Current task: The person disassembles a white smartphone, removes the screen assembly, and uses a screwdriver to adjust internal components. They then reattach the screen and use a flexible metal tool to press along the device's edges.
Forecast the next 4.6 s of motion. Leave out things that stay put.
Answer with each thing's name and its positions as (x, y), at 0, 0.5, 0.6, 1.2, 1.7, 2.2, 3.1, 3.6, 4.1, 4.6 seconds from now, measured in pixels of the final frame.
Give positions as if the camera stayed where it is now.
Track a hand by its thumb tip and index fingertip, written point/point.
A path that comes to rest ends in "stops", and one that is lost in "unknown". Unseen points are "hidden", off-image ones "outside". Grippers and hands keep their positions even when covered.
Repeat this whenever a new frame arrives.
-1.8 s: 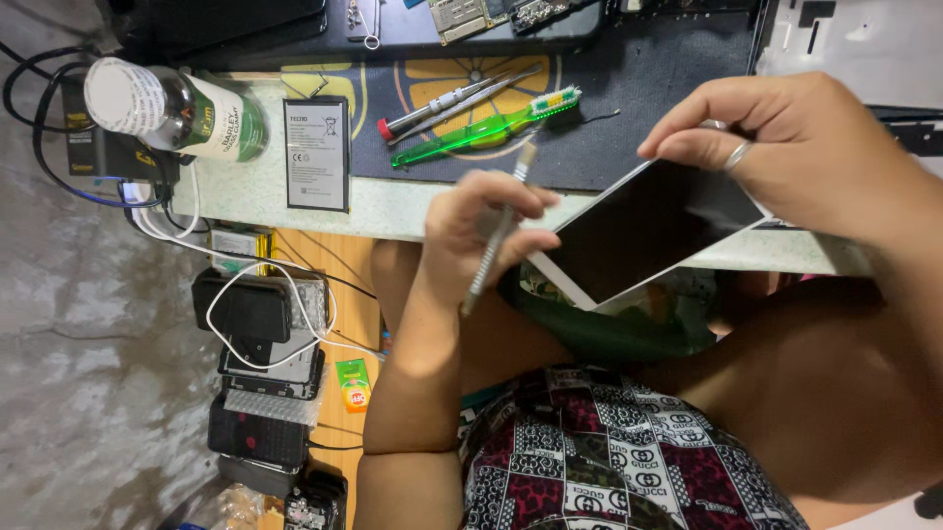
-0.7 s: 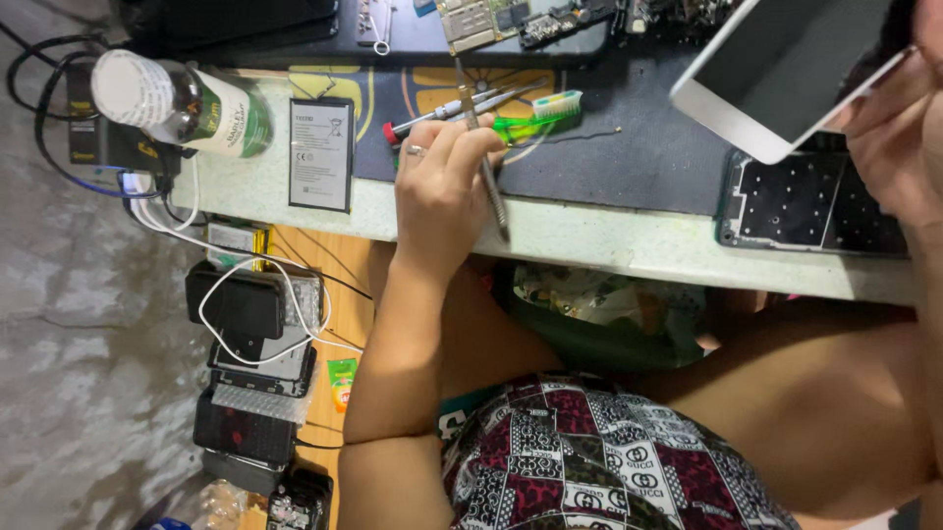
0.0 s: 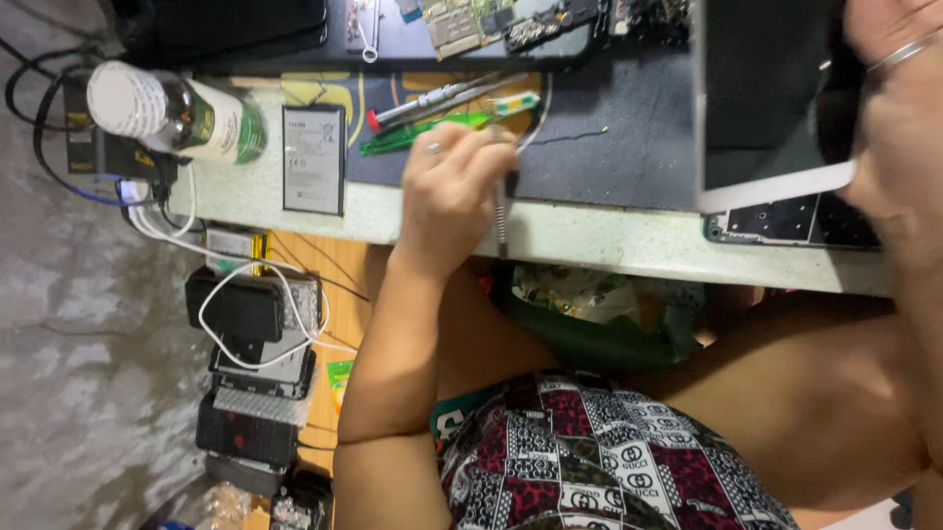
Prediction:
white smartphone: (778, 81) (633, 258) (639, 269) (689, 152) (638, 135) (608, 177) (585, 187) (590, 187) (588, 185) (578, 181)
silver ribbed metal pry knife: (501, 184) (509, 168) (504, 181) (487, 339) (518, 287) (440, 124) (451, 135) (451, 135) (453, 130) (452, 107)
left hand: (499, 158)/(507, 155) (505, 157)/(516, 150) (509, 161)/(511, 151) (517, 332)/(505, 320) (525, 274)/(541, 270) (433, 133)/(424, 117) (381, 107)/(377, 100) (426, 120)/(424, 104) (424, 139)/(431, 130) (411, 122)/(421, 107)
right hand: (869, 11)/(837, 41) (628, 243)/(635, 253) (619, 248)/(641, 263) (710, 121)/(720, 144) (669, 139)/(660, 140) (615, 159)/(592, 119) (583, 253)/(577, 124) (585, 251)/(566, 133) (582, 252)/(562, 139) (564, 239)/(547, 126)

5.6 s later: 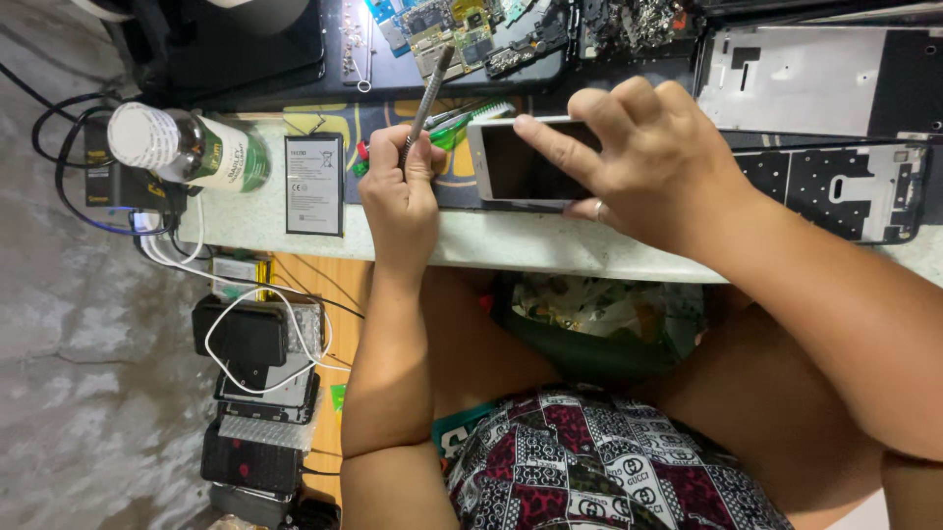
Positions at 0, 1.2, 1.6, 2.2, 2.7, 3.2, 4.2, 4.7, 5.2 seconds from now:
silver ribbed metal pry knife: (424, 110) (352, 146) (347, 145) (356, 135) (370, 132) (374, 143) (365, 137) (378, 131) (372, 152)
left hand: (420, 134)/(424, 141) (405, 126)/(392, 112) (437, 118)/(408, 106) (445, 128)/(424, 112) (461, 130)/(438, 114) (466, 135)/(435, 119) (454, 126)/(432, 115) (456, 109)/(433, 109) (459, 138)/(430, 125)
right hand: (578, 214)/(518, 123) (576, 210)/(552, 113) (582, 214)/(560, 121) (589, 208)/(557, 123) stops

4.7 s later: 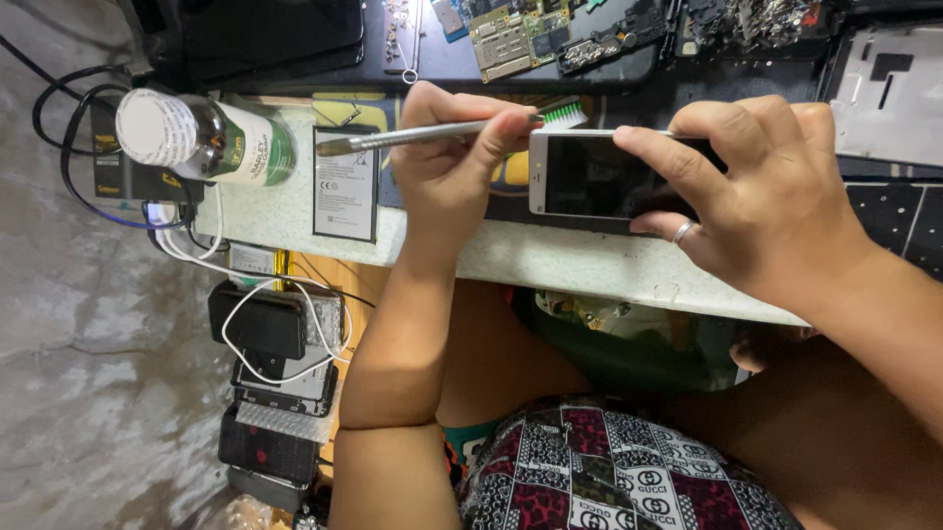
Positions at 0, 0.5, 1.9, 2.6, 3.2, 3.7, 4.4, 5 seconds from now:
white smartphone: (631, 175) (632, 173) (629, 174) (632, 177) (633, 178) (634, 175) (640, 157) (637, 153)
silver ribbed metal pry knife: (423, 134) (416, 159) (481, 237) (426, 146) (419, 172) (412, 160) (420, 167) (432, 167)
left hand: (511, 114)/(485, 111) (513, 148)/(482, 131) (565, 166)/(526, 162) (539, 139)/(503, 129) (510, 156)/(477, 143) (501, 146)/(472, 139) (498, 142)/(468, 131) (512, 148)/(466, 136)
right hand: (650, 228)/(630, 142) (648, 228)/(627, 143) (647, 228)/(631, 140) (649, 227)/(627, 148) (642, 228)/(623, 151) (644, 228)/(626, 145) (648, 211)/(632, 128) (649, 206)/(632, 122)

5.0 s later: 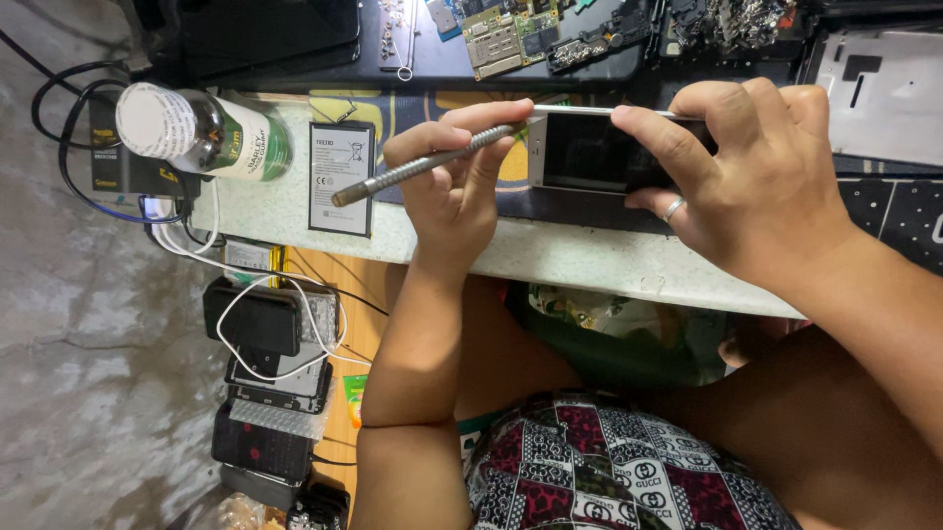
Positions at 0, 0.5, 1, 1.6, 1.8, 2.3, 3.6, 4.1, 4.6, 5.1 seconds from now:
white smartphone: (628, 150) (630, 150) (641, 146) stops
silver ribbed metal pry knife: (424, 163) (428, 166) (463, 184) (502, 195) (511, 196) (512, 170) (405, 152) (425, 147) (436, 155) (466, 180)
left hand: (504, 145)/(459, 132) (505, 142)/(459, 135) (534, 136)/(486, 145) (574, 135)/(532, 149) (580, 134)/(536, 146) (584, 123)/(553, 127) (490, 125)/(445, 117) (513, 126)/(463, 118) (519, 129)/(473, 125) (537, 126)/(506, 136)
right hand: (639, 203)/(623, 119) (642, 201)/(623, 120) (647, 200)/(629, 110) (652, 195)/(633, 110) (646, 199)/(636, 106) (645, 199)/(636, 110) (647, 201)/(636, 105) stops

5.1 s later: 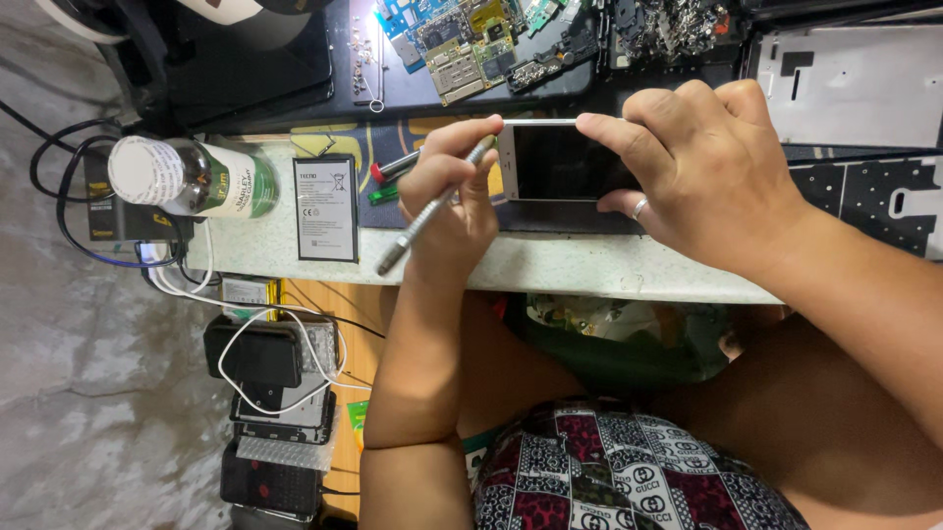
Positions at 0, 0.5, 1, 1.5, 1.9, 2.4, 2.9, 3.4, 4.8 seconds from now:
white smartphone: (600, 160) (597, 163) (595, 164) (599, 166) (602, 164) (602, 163) (601, 164) (598, 163) (613, 131)
silver ribbed metal pry knife: (435, 206) (375, 151) (401, 182) (407, 181) (383, 135) (412, 187) (403, 191) (397, 184) (376, 215)
left hand: (495, 150)/(468, 162) (468, 141)/(421, 132) (478, 153)/(437, 150) (486, 149)/(443, 148) (473, 133)/(428, 119) (485, 156)/(443, 152) (479, 169)/(435, 154) (478, 163)/(440, 151) (441, 163)/(407, 151)
right hand: (614, 206)/(587, 122) (618, 199)/(588, 129) (615, 209)/(584, 128) (616, 205)/(583, 126) (615, 204)/(586, 129) (622, 206)/(589, 125) (622, 205)/(590, 126) (624, 199)/(590, 123) (616, 193)/(651, 81)

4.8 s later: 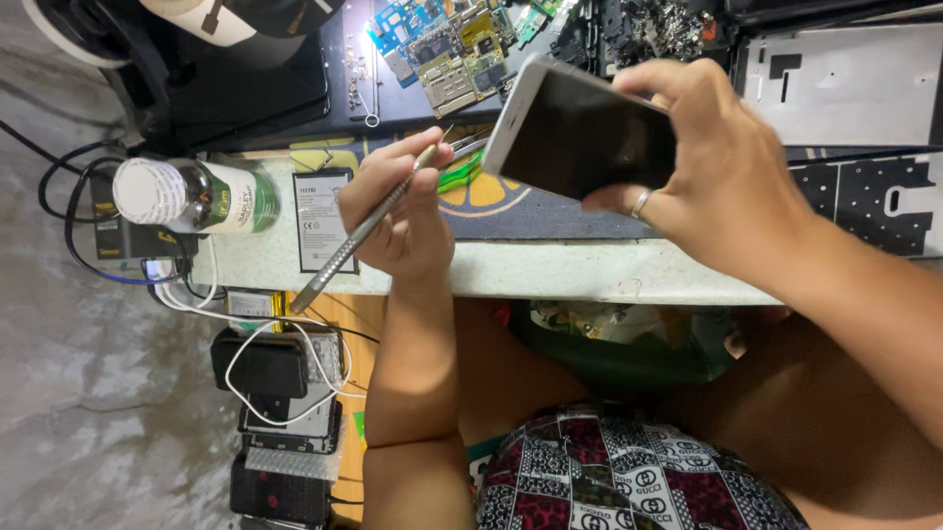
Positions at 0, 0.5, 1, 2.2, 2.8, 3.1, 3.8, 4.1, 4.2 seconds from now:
white smartphone: (597, 135) (578, 163) (591, 157) (613, 135) (616, 135) (620, 129) (642, 104) stops
silver ribbed metal pry knife: (368, 224) (375, 187) (428, 107) (455, 135) (460, 133) (468, 149) (473, 167) (457, 161) (462, 166)
left hand: (430, 172)/(397, 161) (441, 150)/(429, 140) (515, 87)/(499, 94) (540, 105)/(524, 105) (546, 105)/(532, 101) (553, 100)/(536, 97) (554, 109)/(533, 117) (546, 109)/(521, 122) (547, 111)/(524, 120)
right hand: (602, 196)/(630, 86) (603, 199)/(600, 155) (606, 200)/(608, 155) (612, 193)/(616, 133) (610, 194)/(618, 138) (610, 190)/(622, 138) (628, 167)/(650, 112) stops

